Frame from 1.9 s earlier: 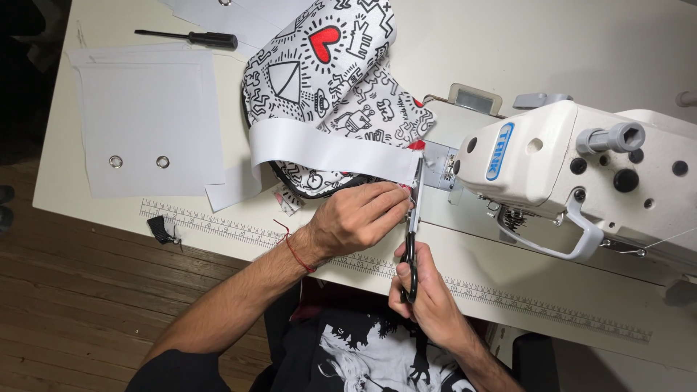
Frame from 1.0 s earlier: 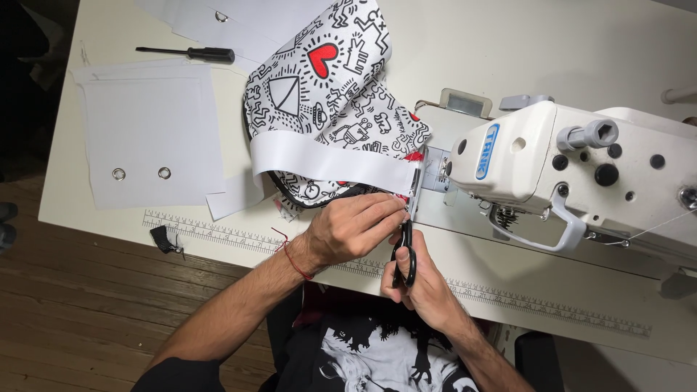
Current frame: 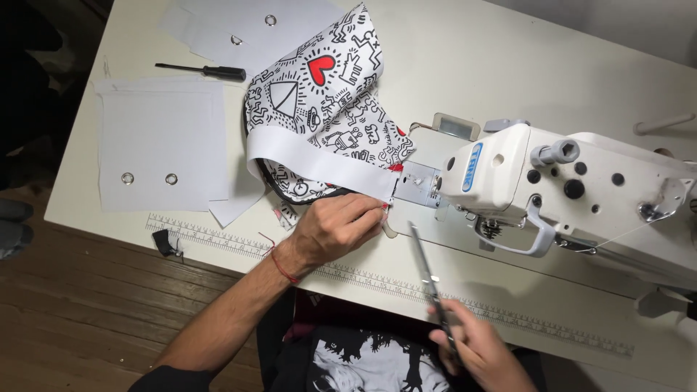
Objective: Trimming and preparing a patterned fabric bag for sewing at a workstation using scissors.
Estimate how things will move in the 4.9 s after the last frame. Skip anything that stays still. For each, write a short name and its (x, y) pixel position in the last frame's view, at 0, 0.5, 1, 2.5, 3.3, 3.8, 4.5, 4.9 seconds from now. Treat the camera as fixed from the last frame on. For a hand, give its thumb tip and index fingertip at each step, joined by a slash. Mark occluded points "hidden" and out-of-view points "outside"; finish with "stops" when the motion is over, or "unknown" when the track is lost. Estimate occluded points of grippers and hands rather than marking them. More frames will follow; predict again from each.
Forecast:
black-handled scissors: (432, 292) (552, 279) (538, 255) (529, 248) stops
patterned fabric bag with white strip: (321, 125) (323, 126) (289, 107) (303, 147) (315, 172) (315, 190) (300, 182) (290, 181)
left hand: (386, 217)/(376, 217) (423, 223)/(422, 181) (392, 95)/(410, 64) (371, 283)/(385, 268) (318, 385)/(341, 287) (305, 311)/(298, 312) (282, 314)/(287, 303) (293, 305)/(281, 286)
right hand: (439, 334)/(431, 309) (531, 296)/(550, 280) (522, 261)/(547, 250) (383, 214)/(373, 224) (344, 278)/(343, 268) (338, 298)/(353, 284) (347, 306)/(313, 250) (332, 332)/(306, 243)

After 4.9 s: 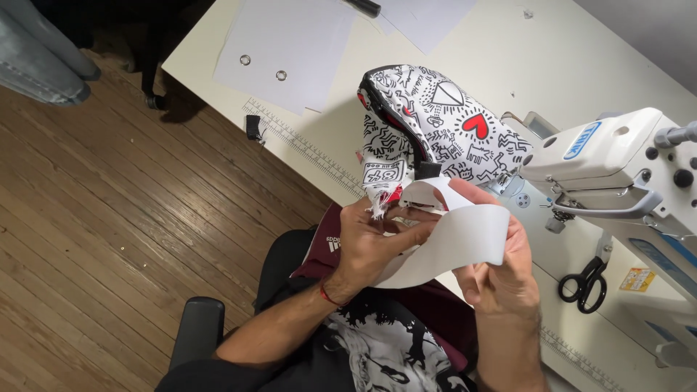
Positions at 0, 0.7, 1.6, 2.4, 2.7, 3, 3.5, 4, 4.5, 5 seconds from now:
left hand: (437, 227)/(427, 210) (410, 214)/(401, 202) (407, 215)/(400, 226) (408, 216)/(391, 229) (413, 218)/(399, 232) (405, 215)/(394, 231) (400, 228)/(400, 239) (407, 221)/(400, 237) (391, 216)/(385, 221) (389, 219)/(385, 226)
right hand: (497, 248)/(458, 185) (412, 252)/(421, 239) (417, 211)/(422, 206) (424, 224)/(431, 220) (422, 238)/(423, 238) (425, 245)/(425, 244) (444, 222)/(435, 211) (440, 236)/(440, 233) (442, 302)/(442, 290) (547, 239)/(555, 236)

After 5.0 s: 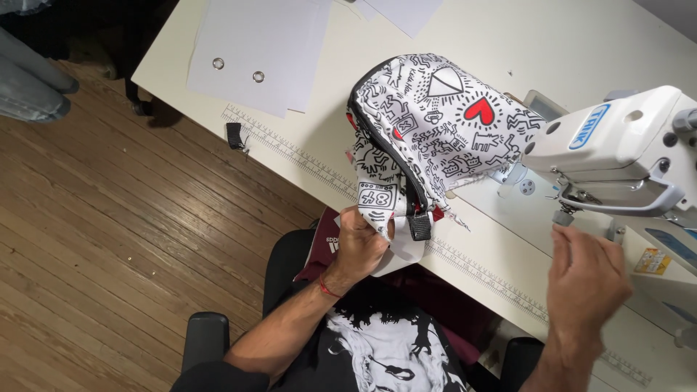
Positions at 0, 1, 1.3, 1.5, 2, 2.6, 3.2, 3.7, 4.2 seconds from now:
patterned fabric bag with white strip: (431, 131) (444, 134) (444, 135) (441, 136) (439, 136) (437, 129) (441, 130) (436, 145) (422, 144)
left hand: (386, 224)/(383, 233) (420, 239)/(410, 237) (408, 236)/(396, 250) (403, 236)/(390, 252) (398, 239)/(394, 249) (395, 221)/(390, 232) (406, 222)/(398, 237) (403, 229)/(392, 251) (396, 226)/(384, 248)
right hand: (556, 231)/(564, 227) (433, 241)/(436, 249) (425, 245)/(433, 246) (450, 245)/(452, 243) (439, 233)/(440, 235) (581, 249)/(592, 246) (432, 225)/(432, 231) (447, 241)/(444, 255) (430, 231)/(428, 240)

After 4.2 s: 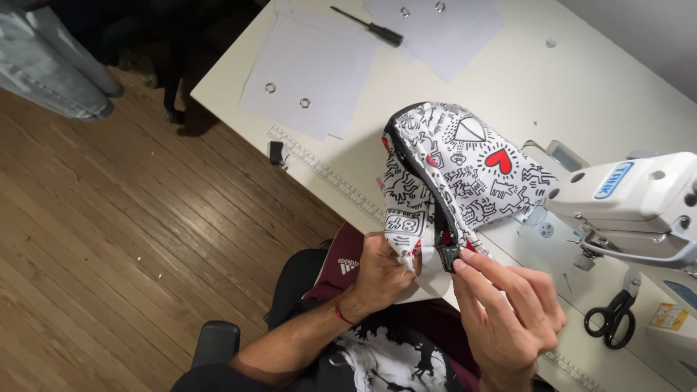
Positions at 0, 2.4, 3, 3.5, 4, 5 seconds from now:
black-handled scissors: (616, 311) (616, 311) (616, 311) (616, 311) (616, 311) (629, 328)
patterned fabric bag with white strip: (455, 176) hidden (464, 143) (478, 152) (467, 134) (475, 177)

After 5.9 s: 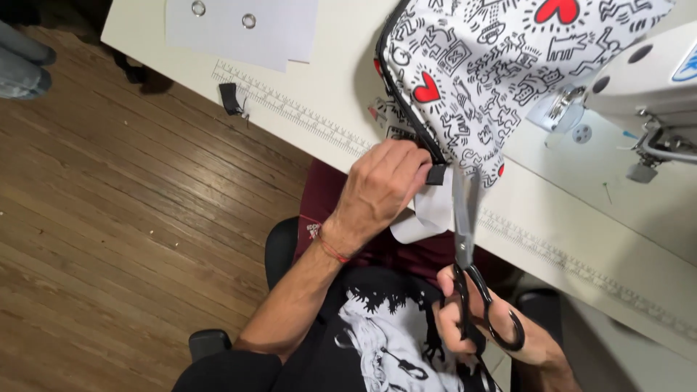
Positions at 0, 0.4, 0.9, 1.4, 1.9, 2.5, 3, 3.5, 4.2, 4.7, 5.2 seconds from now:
black-handled scissors: (466, 267) (453, 253) (455, 251) (453, 254) (446, 251) (467, 286) (692, 282) (679, 239) stops
patterned fabric bag with white strip: (479, 78) (475, 81) (478, 81) (477, 82) (476, 80) (490, 79) (490, 79) (493, 77) (499, 93) (497, 96) (488, 105)
left hand: (428, 168)/(425, 164) (429, 163)/(423, 164) (435, 168)/(429, 168) (431, 171)/(426, 169) (429, 175)/(424, 169) (412, 173)/(411, 168) (220, 162)/(193, 147) (424, 181)/(436, 165) (483, 144)/(489, 146) (477, 149)/(488, 155) (458, 159)/(466, 162)
right hand: (501, 309)/(450, 310) (484, 283)/(451, 297) (463, 289)/(450, 291) (468, 289)/(446, 296) (458, 283)/(441, 288) (492, 334)/(463, 319) (666, 279)/(664, 293) (600, 246)/(589, 242) (469, 235)/(471, 207) (473, 215)/(477, 196) (461, 213)/(476, 187)

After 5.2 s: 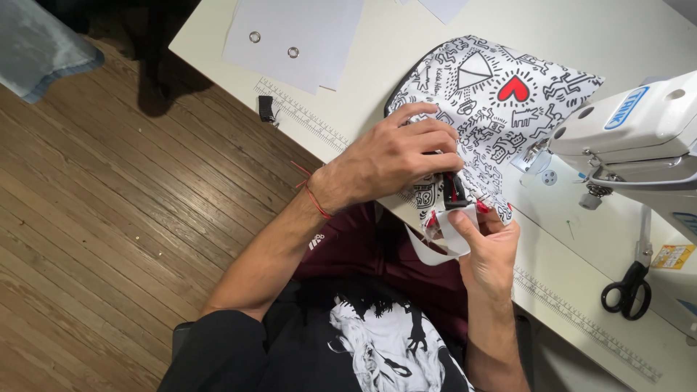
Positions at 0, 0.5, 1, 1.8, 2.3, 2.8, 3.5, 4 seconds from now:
patterned fabric bag with white strip: (477, 128) (476, 131) (457, 145) (443, 123) (456, 102) (480, 88) stops
left hand: (451, 160)/(457, 163) (450, 160)/(453, 161) (469, 213)/(477, 207) (484, 221)/(535, 205) (478, 194)/(508, 196) (490, 178)/(522, 183) (483, 183)/(513, 188) (468, 191)/(515, 198)
right hand: (450, 214)/(464, 195) (450, 210)/(464, 190) (495, 236)/(503, 227) (527, 214)/(540, 201) (550, 224)/(569, 197) (503, 216)/(540, 190) (520, 217)/(537, 192) (521, 222)/(535, 187)

